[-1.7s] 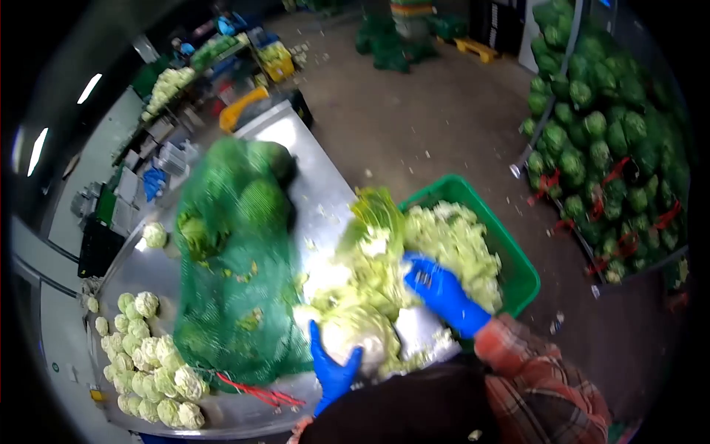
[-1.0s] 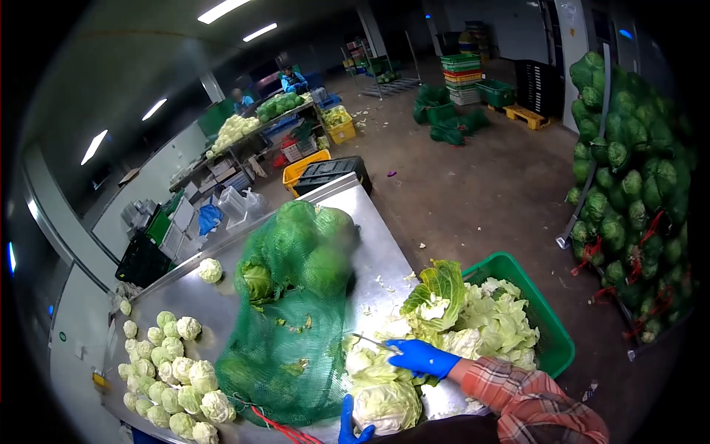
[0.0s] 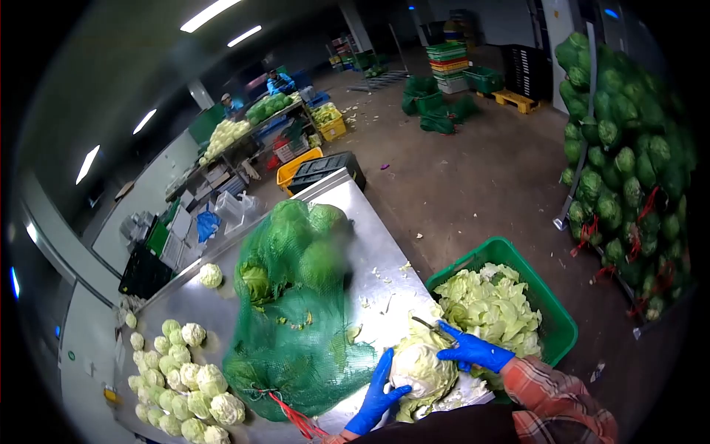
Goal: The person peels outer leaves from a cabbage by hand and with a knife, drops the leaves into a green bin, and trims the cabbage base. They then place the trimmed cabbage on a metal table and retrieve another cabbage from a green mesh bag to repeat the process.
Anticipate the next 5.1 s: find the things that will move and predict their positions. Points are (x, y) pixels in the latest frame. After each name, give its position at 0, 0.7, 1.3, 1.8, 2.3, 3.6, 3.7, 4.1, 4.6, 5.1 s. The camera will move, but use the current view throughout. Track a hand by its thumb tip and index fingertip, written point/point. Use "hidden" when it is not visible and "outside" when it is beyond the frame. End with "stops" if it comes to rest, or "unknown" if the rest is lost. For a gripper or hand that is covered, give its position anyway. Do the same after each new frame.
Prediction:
pale cabbage head: (423, 370) (403, 381) (403, 383) (399, 366) (419, 353) (438, 353) (439, 354) (439, 352) (386, 371) (399, 376)
knife with wooden handle: (430, 327) (420, 333) (412, 338) (426, 332) (419, 336) (446, 340) (447, 337) (455, 334) (462, 331) (405, 334)
left hand: (411, 387)/(389, 354) (382, 380)/(376, 381) (387, 392)/(378, 382) (402, 391)/(362, 356) (434, 377)/(388, 338) (454, 374)/(423, 333) (456, 375)/(423, 335) (453, 373)/(415, 334) (385, 395)/(355, 366) (404, 388)/(367, 363)
right hand: (440, 353)/(442, 325) (414, 344)/(416, 331) (427, 362)/(421, 354) (425, 356)/(421, 346) (433, 348)/(434, 316) (456, 352)/(464, 332) (455, 353)/(462, 335) (462, 337)/(460, 335) (452, 344)/(458, 333) (412, 351)/(418, 325)

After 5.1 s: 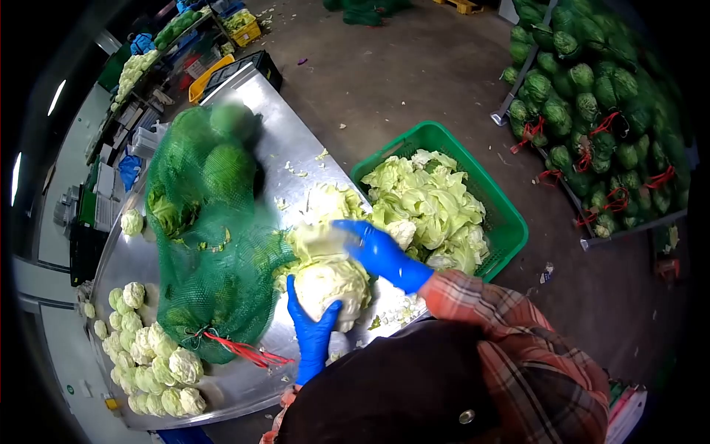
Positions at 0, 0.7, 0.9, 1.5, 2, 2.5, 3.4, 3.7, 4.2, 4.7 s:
pale cabbage head: (331, 291) (329, 298) (334, 297) (354, 300) (355, 297) (315, 302) (336, 288) (336, 293) (323, 304) (327, 298)
knife with wooden handle: (327, 238) (355, 239) (364, 239) (386, 240) (371, 234) (353, 227) (360, 216) (341, 236) (333, 246) (324, 257)
left hand: (340, 306)/(292, 280) (321, 312)/(295, 295) (332, 309)/(298, 291) (368, 324)/(317, 287) (330, 315)/(342, 301) (294, 322)/(278, 291) (341, 305)/(297, 266) (346, 318)/(296, 278) (346, 327)/(283, 304) (352, 318)/(291, 292)
right hand: (340, 258)/(342, 224) (368, 250)/(372, 204) (346, 272)/(342, 260) (388, 247)/(379, 237) (365, 296)/(368, 254) (355, 267)/(351, 239) (366, 232)/(366, 236) (341, 244)/(344, 234) (344, 260)/(349, 233) (341, 263)/(345, 253)

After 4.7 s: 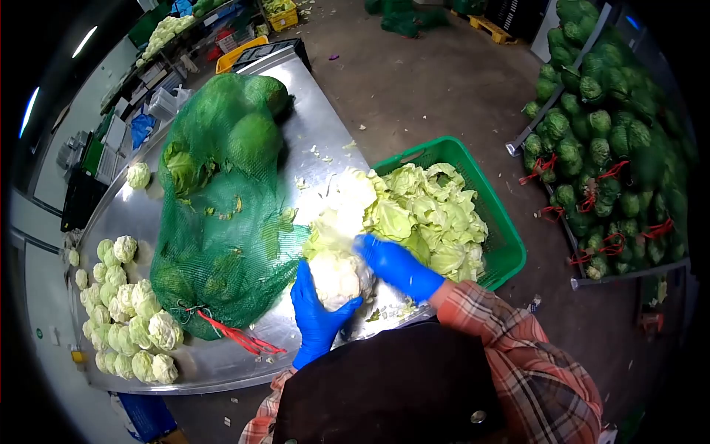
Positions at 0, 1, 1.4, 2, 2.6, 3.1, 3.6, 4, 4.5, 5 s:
pale cabbage head: (338, 281) (312, 313) (309, 310) (313, 300) (346, 269) (361, 269) (348, 270) (345, 287) (333, 297) (327, 302)
knife with wooden handle: (342, 240) (358, 227) (357, 289) (358, 271) (359, 250) (385, 211) (360, 249) (383, 226) (367, 241) (321, 254)
pile of loose cabbage leaves: (353, 206) (341, 226) (354, 215) hidden hidden hidden hidden hidden hidden hidden
left hand: (358, 305)/(303, 268) (326, 341)/(284, 297) (323, 337)/(276, 292) (282, 300)/(296, 286) (361, 292)/(306, 256) (376, 295)/(321, 252) (368, 288)/(315, 256) (362, 307)/(311, 270) (341, 319)/(303, 276) (338, 322)/(296, 280)
right hand: (359, 248)/(362, 241) (352, 244)/(361, 227) (322, 275)/(332, 283) (376, 265)/(369, 245) (372, 264)/(365, 238) (388, 222)/(388, 226) (371, 260)/(374, 235) (374, 253)/(378, 235) (360, 253)/(366, 236) (337, 278)/(326, 260)

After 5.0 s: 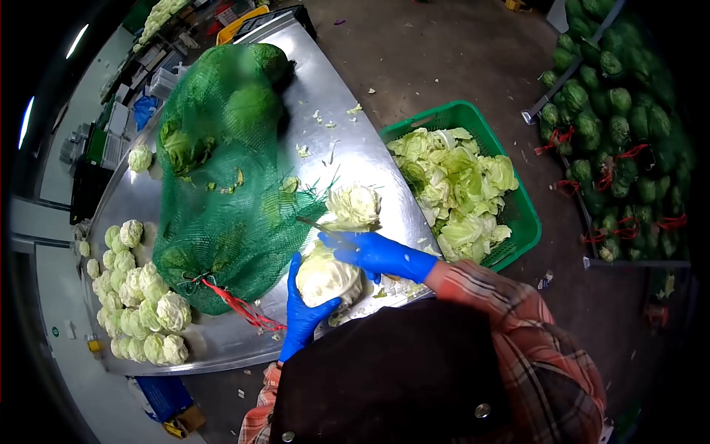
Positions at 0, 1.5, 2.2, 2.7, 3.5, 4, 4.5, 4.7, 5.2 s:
pale cabbage head: (330, 280) (344, 225) (330, 231) (327, 240) (353, 225) (339, 218) (339, 221) (336, 226) (284, 241)
knife with wooden handle: (322, 229) (354, 209) (403, 170) (394, 191) (378, 226) hidden hidden hidden (377, 204)
left hand: (340, 302)/(297, 256) (362, 250)/(303, 205) (340, 251)/(297, 215) (334, 244)/(288, 216) (370, 231)/(321, 188) (363, 216)/(326, 192) (357, 223)/(325, 185) (354, 235)/(321, 187) (216, 266)/(228, 230)
right hand: (339, 255)/(327, 235) (363, 228)/(364, 190) (410, 178)/(405, 191) (399, 222)/(395, 209) (388, 226)/(386, 226) (382, 220)/(381, 215) (375, 221)/(371, 217) (383, 243)/(382, 241) (378, 232)/(379, 243)

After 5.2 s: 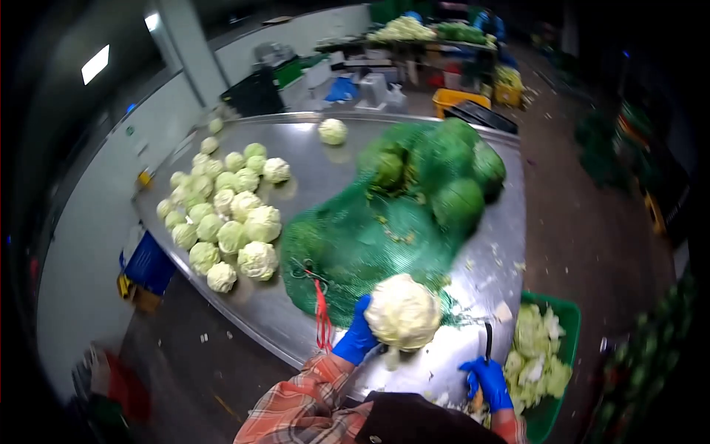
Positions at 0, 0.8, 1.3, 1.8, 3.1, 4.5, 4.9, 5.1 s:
pale cabbage head: (403, 312) (228, 207) (237, 209) stops
yellow-green cabbage head: (457, 205) (457, 205) (460, 203) (449, 231) (437, 350) (429, 329) (444, 349) (438, 346)
knife with wooden handle: (488, 346) (482, 345) (484, 341) (494, 341) (484, 351) (455, 334) (461, 353) (466, 345)
green mesh bag of cabbages: (388, 228) (388, 228) (408, 197) (416, 198) (397, 221) stops
left hand: (370, 294)/(399, 279) (246, 172)/(266, 164) (473, 196)/(481, 191) (460, 196)/(463, 192) (431, 364)/(423, 317) (436, 323)/(431, 291) (447, 368)/(444, 316) (440, 368)/(432, 314)
right hand: (472, 364)/(464, 371) (473, 357)/(462, 362) (477, 357)/(466, 358) (480, 357)/(470, 359) (471, 368)/(470, 365) (457, 346)/(448, 356) (456, 375)/(457, 364) (459, 372)/(460, 354)

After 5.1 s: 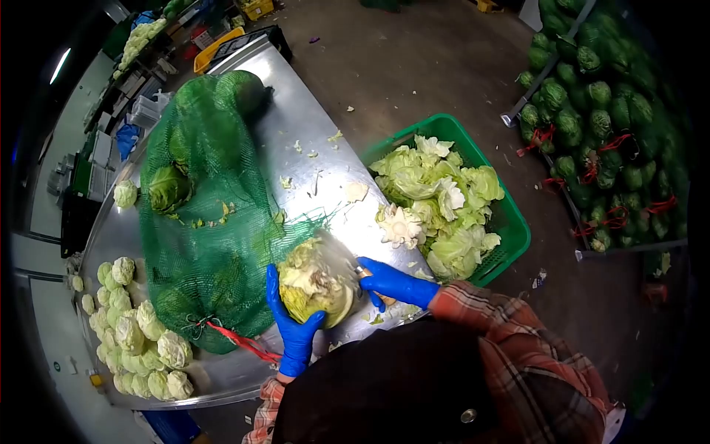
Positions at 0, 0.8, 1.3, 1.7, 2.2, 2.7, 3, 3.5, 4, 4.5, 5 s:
yellow-green cabbage head: (317, 284) (345, 259) (344, 256) (337, 280) (335, 271) (349, 269) (348, 267) (348, 267) (342, 279) (325, 274) (379, 250)
knife with wooden handle: (344, 255) (386, 201) (364, 235) (357, 210) (376, 218) (367, 213) (361, 210) (355, 235) (357, 223) (361, 243) (380, 186)
left hand: (326, 310)/(272, 272) (335, 278)/(296, 246) (343, 264)/(293, 233) (339, 317)/(288, 282) (325, 270)/(296, 243) (355, 276)/(312, 236) (349, 267)/(304, 238) (354, 266)/(304, 242) (345, 292)/(298, 261) (311, 285)/(287, 265) (390, 281)/(338, 235)
right hand: (361, 285)/(350, 265) (392, 221)/(391, 209) (376, 255)/(382, 220) (361, 230)/(371, 232) (376, 241)/(366, 229) (360, 229)/(361, 218) (369, 226)/(375, 200) (371, 258)/(375, 226) (361, 245)/(368, 236) (369, 265)/(368, 274) (390, 206)/(380, 204)

